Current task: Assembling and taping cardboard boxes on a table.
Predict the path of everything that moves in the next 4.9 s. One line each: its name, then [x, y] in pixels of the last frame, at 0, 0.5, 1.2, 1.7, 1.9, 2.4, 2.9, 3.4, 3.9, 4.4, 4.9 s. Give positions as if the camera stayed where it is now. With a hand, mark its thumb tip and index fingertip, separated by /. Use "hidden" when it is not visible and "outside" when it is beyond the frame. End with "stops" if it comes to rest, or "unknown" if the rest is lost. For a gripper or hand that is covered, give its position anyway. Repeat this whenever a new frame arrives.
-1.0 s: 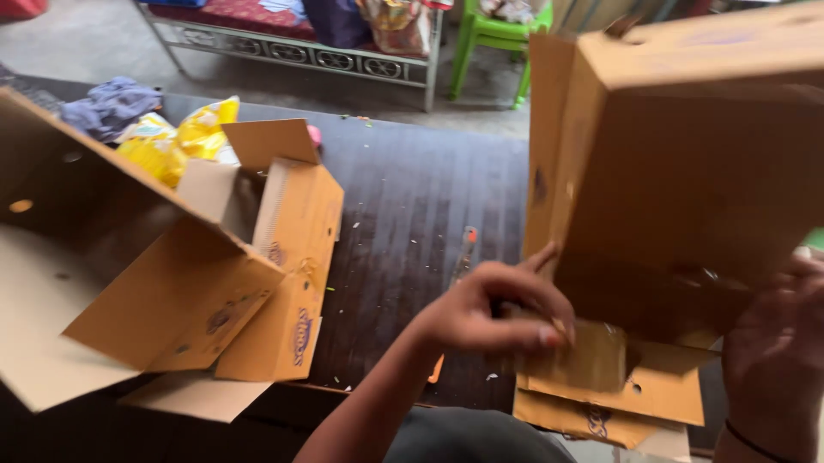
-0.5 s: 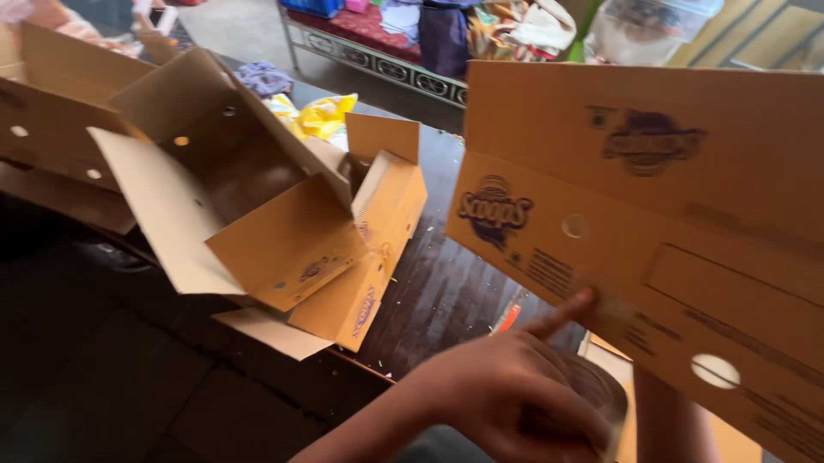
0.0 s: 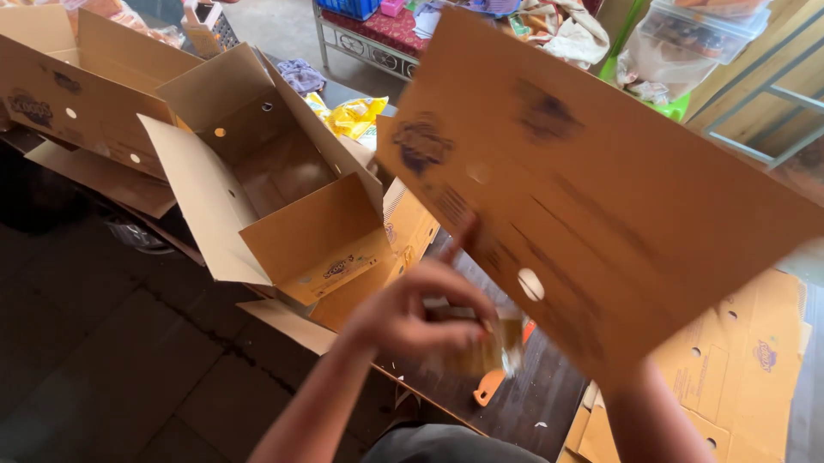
assembled brown Scoops cardboard box: [579, 199] [413, 140] [400, 158] stops
roll of brown packing tape: [474, 340] [355, 254] [541, 337] [567, 376] [555, 379] [527, 359] [530, 368] [475, 337] [464, 344] stops
flat Scoops carton with torn flap: [734, 373] [734, 373] [734, 373] [734, 373] [734, 373] [734, 373] [734, 373] [734, 373] [713, 393] [726, 389] [773, 415]
left hand: [471, 339]/[481, 328] [392, 247]/[397, 235] [525, 358]/[530, 325] [551, 407]/[565, 368] [545, 409]/[559, 360] [525, 387]/[523, 306] [524, 391]/[501, 314] [482, 365]/[467, 309] [551, 396]/[555, 363] [612, 438]/[597, 390] [611, 382]/[595, 349]
right hand: [589, 107]/[552, 112] [512, 129]/[474, 138] [604, 299]/[583, 301] [554, 376]/[558, 371] [552, 376]/[556, 380] [547, 372]/[550, 374] [534, 368]/[540, 372] [634, 392]/[638, 383] outside outside outside

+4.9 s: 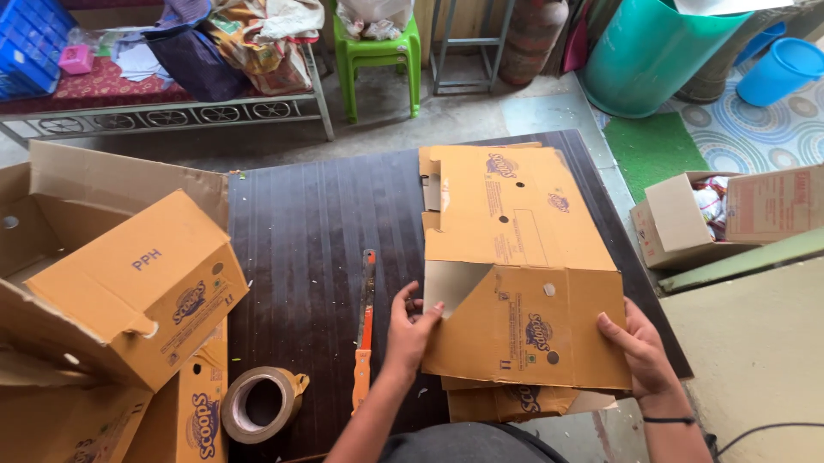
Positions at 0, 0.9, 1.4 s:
flat Scoops carton with torn flap: [518, 264] [463, 224] [513, 243]
left hand: [440, 308]/[420, 289] [520, 334]/[505, 245] [560, 362]/[526, 300]
right hand: [605, 316]/[595, 294] [584, 304]/[585, 290] [556, 243]/[546, 225]

